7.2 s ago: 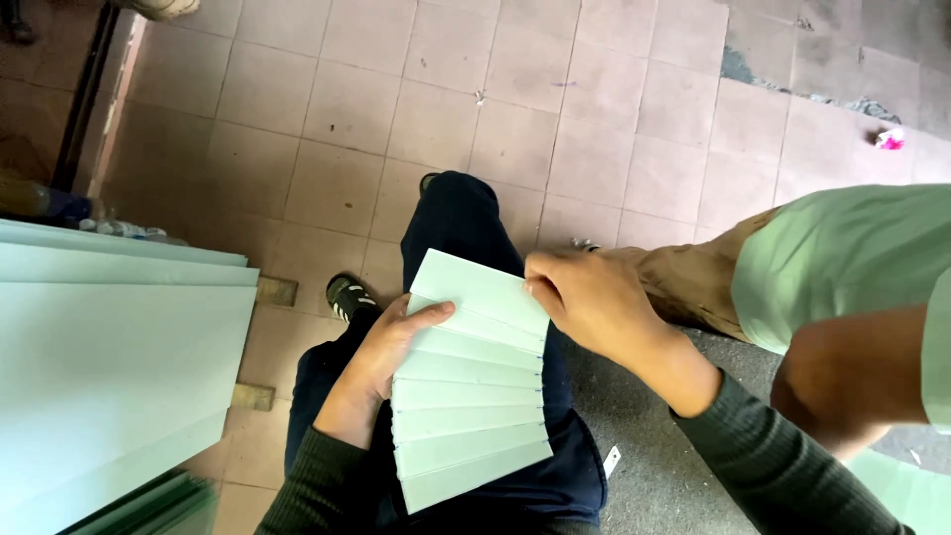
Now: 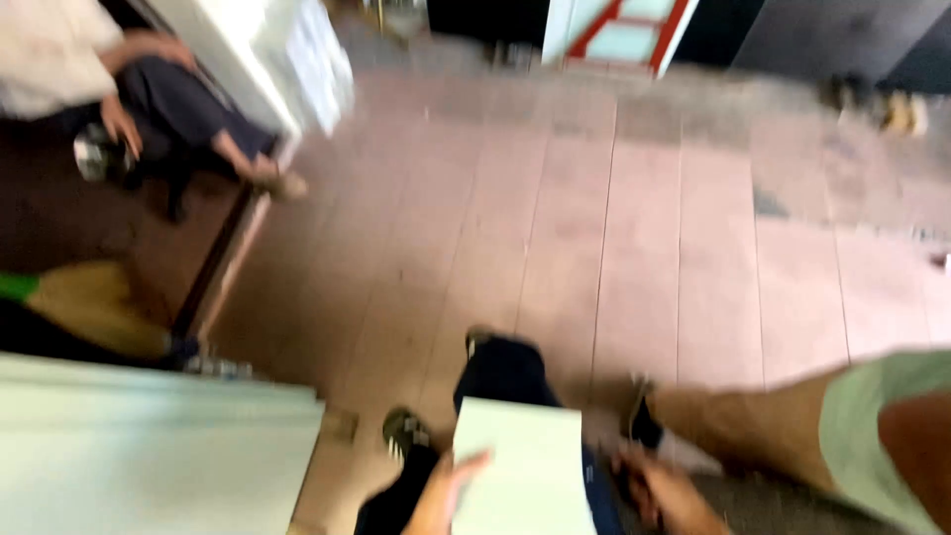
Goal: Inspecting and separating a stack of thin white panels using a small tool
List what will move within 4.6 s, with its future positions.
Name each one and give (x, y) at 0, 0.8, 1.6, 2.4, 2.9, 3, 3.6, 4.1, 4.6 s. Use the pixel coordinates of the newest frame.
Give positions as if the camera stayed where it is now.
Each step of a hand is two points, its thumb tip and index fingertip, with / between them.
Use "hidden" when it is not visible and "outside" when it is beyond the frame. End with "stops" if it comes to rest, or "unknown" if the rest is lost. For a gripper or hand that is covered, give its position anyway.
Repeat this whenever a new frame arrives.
fanned stack of thin white panels: (520, 473) (519, 464) (519, 448) (520, 430) stops
small white scraping tool: hidden (602, 419) (562, 443) (523, 486) (532, 483) (556, 444) (540, 481) (537, 493) (569, 433)
left hand: (493, 453)/(493, 438) (489, 395)/(486, 396) (483, 403)/(482, 391) (485, 405)/(481, 398) (486, 407)/(479, 398) (485, 407)/(479, 397) (484, 408)/(478, 397) (485, 407)/(482, 397) (486, 405)/(486, 392)
right hand: (622, 443)/(618, 474) (614, 431)/(605, 432) (573, 448)/(580, 454) (540, 488)/(545, 497) (555, 482)/(549, 486) (561, 473)/(555, 473) (550, 489)/(563, 504) (542, 505)/(544, 484) (577, 442)/(583, 450)

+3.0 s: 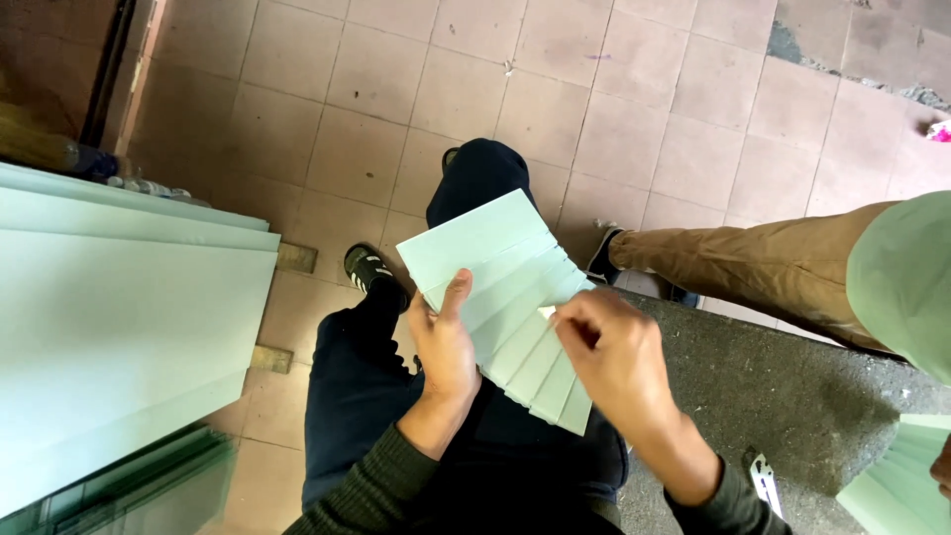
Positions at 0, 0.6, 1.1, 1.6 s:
small white scraping tool: (547, 312) (528, 352) (523, 363) (563, 298)
right hand: (551, 341)/(545, 344) (538, 360)/(553, 376) (529, 375)/(532, 354) (570, 308)/(578, 317)

